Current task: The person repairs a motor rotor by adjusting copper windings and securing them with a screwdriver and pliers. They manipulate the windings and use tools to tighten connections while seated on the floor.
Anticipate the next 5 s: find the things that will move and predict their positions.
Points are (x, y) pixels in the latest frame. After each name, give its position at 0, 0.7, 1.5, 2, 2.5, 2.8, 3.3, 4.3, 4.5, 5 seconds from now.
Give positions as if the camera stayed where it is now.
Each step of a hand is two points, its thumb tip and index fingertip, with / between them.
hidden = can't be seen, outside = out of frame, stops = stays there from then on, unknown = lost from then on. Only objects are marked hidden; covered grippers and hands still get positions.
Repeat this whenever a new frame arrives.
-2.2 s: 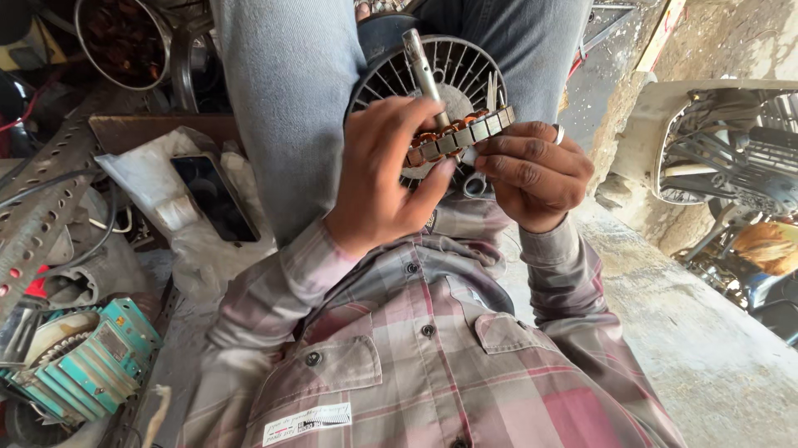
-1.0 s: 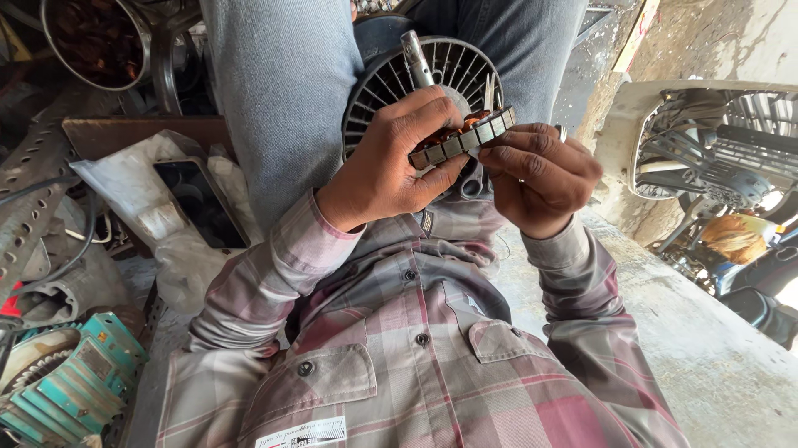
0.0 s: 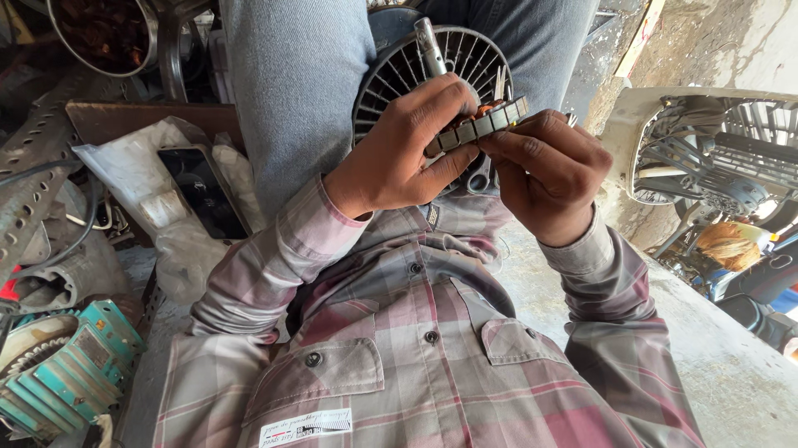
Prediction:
copper-wound motor rotor with steel shaft: (474, 127) (471, 147) (486, 179) (478, 172) (465, 137) (461, 143) stops
left hand: (474, 153)/(476, 113) (465, 160)/(463, 131) (487, 150)/(484, 134) (479, 159)/(474, 125) (428, 152)/(428, 109) (394, 184)/(391, 164) (385, 192)/(384, 176) (417, 194)/(419, 191) (413, 184)/(413, 182) (413, 177)/(411, 176)
right hand: (498, 137)/(487, 135) (475, 155)/(501, 147) (508, 160)/(552, 174) (480, 171)/(505, 170) (452, 188)/(458, 189) (394, 194)/(405, 176) (388, 187)/(395, 178) (423, 186)/(419, 187) (415, 194)/(423, 182) (429, 181)/(440, 171)

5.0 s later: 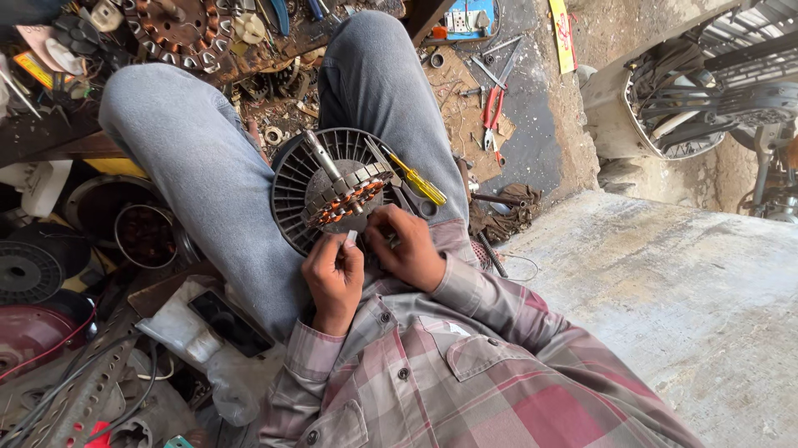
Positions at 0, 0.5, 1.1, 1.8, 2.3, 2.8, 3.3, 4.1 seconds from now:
small white insulation paper piece: (352, 238) (367, 247) (368, 226) (371, 196) (371, 198) hidden hidden hidden
left hand: (348, 238)/(348, 239) (364, 248)/(361, 252) (347, 222)/(305, 202) (348, 206)/(341, 188) (355, 206)/(345, 196) (353, 205)/(343, 193) (354, 204)/(345, 188) (356, 212)/(348, 196)
right hand: (368, 236)/(371, 224) (372, 252)/(370, 237) (397, 219)/(397, 218) (379, 192)/(374, 193) (381, 188)/(379, 195) (377, 191)/(371, 193) (365, 192)/(358, 193) (372, 207)/(388, 197)

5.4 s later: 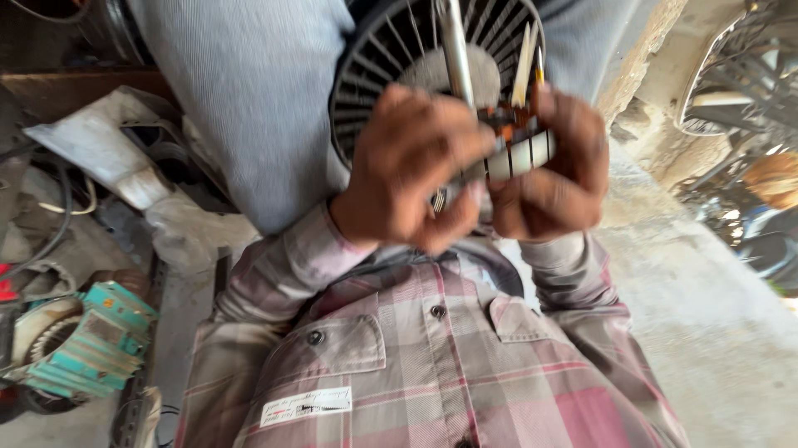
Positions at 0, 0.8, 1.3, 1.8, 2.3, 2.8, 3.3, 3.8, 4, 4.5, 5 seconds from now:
copper-wound motor rotor with steel shaft: (486, 152) (470, 134) (470, 134) (486, 142) (486, 147) (481, 145) (486, 145) (489, 149) (490, 148) (485, 156) (490, 149)
small white insulation paper piece: hidden (445, 222) (448, 228) (516, 161) (496, 173) hidden hidden hidden hidden hidden hidden
left hand: (483, 187)/(492, 134) (453, 233)/(438, 213) (455, 219)/(445, 217) (494, 186)/(481, 137) (480, 174)/(473, 149) (478, 172)/(479, 145) (481, 170)/(482, 144) (483, 178)/(479, 140) (483, 186)/(478, 148) (514, 205)/(482, 162) (497, 191)/(512, 166)
right hand: (493, 195)/(515, 177) (448, 212)/(458, 216) (448, 213)/(504, 220) (524, 156)/(532, 164) (507, 171)/(509, 176) (505, 162)/(506, 168) (507, 164)/(504, 166) (503, 165)/(508, 169) (492, 171)/(517, 169) (526, 200)/(569, 193) (505, 223)/(534, 209)

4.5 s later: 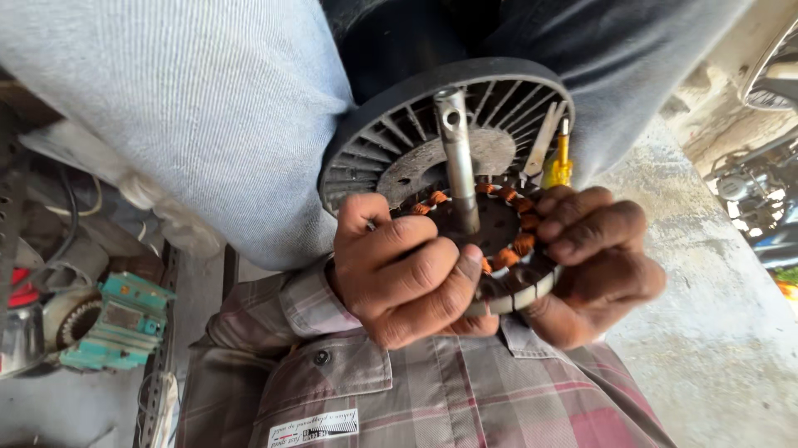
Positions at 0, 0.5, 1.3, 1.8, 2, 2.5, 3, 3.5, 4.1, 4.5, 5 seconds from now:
copper-wound motor rotor with steel shaft: (479, 246) (484, 243) (468, 247) (468, 247) (468, 247) (468, 247) (468, 247) (475, 238) (478, 221) (478, 220) (479, 208)
small white insulation paper piece: hidden hidden hidden hidden hidden (393, 269) (438, 292) (504, 249) hidden hidden hidden
left hand: (499, 316)/(473, 259) (486, 289)/(503, 273) (356, 316)/(357, 260) (344, 275)/(330, 265) (350, 274)/(339, 266) (398, 290)/(387, 277) (431, 296)/(417, 275) (464, 262)/(465, 234) (466, 252)/(458, 240) (467, 257)/(464, 243) (471, 257)/(467, 238)
right hand: (518, 291)/(567, 283) (494, 308)/(525, 300) (451, 230)/(455, 226) (371, 211)/(375, 204) (365, 203)/(366, 200) (395, 250)/(402, 248) (452, 271)/(467, 287) (518, 241)/(515, 256) (504, 240)/(500, 252) (509, 245)/(494, 256) (490, 245)/(493, 252)

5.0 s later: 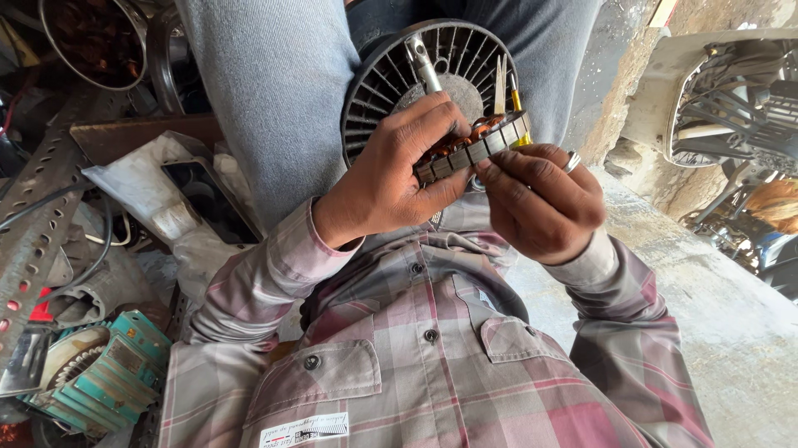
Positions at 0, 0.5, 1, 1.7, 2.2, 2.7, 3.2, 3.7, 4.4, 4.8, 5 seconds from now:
copper-wound motor rotor with steel shaft: (470, 147) (480, 163) (493, 191) (465, 151) (456, 137) (456, 137) (456, 137) (456, 137) (466, 138) (472, 143) (474, 146)
small white insulation paper piece: hidden hidden hidden hidden hidden hidden hidden (435, 227) (468, 185) (491, 157) (489, 164)
left hand: (471, 171)/(465, 144) (490, 185)/(468, 155) (486, 163)/(478, 161) (387, 194)/(395, 139) (366, 231)/(357, 203) (381, 211)/(376, 196) (385, 200)/(379, 191) (438, 229)/(428, 225) (483, 161)/(457, 127) (471, 167)/(461, 144) (475, 167)/(462, 152)
right hand: (485, 166)/(488, 163) (494, 168)/(532, 159) (524, 197)/(577, 189) (486, 184)/(489, 174) (385, 182)/(396, 172) (396, 177)/(400, 166) (385, 181)/(396, 170) (437, 230)/(440, 219) (513, 154)/(517, 158) (502, 150)/(504, 155) (500, 160)/(503, 163)

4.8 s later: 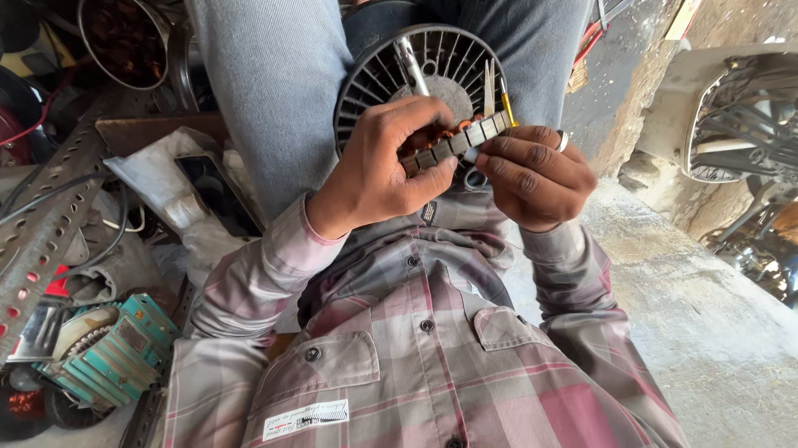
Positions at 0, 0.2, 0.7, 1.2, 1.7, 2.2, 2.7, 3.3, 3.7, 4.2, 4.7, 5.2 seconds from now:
copper-wound motor rotor with steel shaft: (454, 142) (455, 144) (454, 144) (458, 143) (461, 158) (460, 156) (455, 152) (455, 151) (454, 152) (466, 162) stops
small white insulation paper piece: (471, 156) (470, 162) hidden hidden hidden hidden (481, 175) hidden hidden hidden hidden hidden
left hand: (450, 164)/(442, 141) (454, 164)/(441, 149) (450, 163)/(442, 145) (455, 169)/(447, 143) (465, 190)/(450, 152) (460, 186)/(452, 151) (462, 173)/(448, 147) (456, 176)/(450, 144) (458, 175)/(448, 143) (477, 180)/(453, 153) (476, 166)/(460, 171) (455, 181)/(460, 147)
right hand: (483, 150)/(483, 153) (481, 159)/(483, 161) (484, 154)/(472, 154) (470, 161)/(473, 157) (492, 176)/(519, 162) (474, 195)/(501, 174) (476, 170)/(493, 169) (471, 159)/(488, 164) (477, 156)/(487, 157) (498, 182)/(519, 175) (490, 174)/(545, 178) (470, 180)/(494, 172)

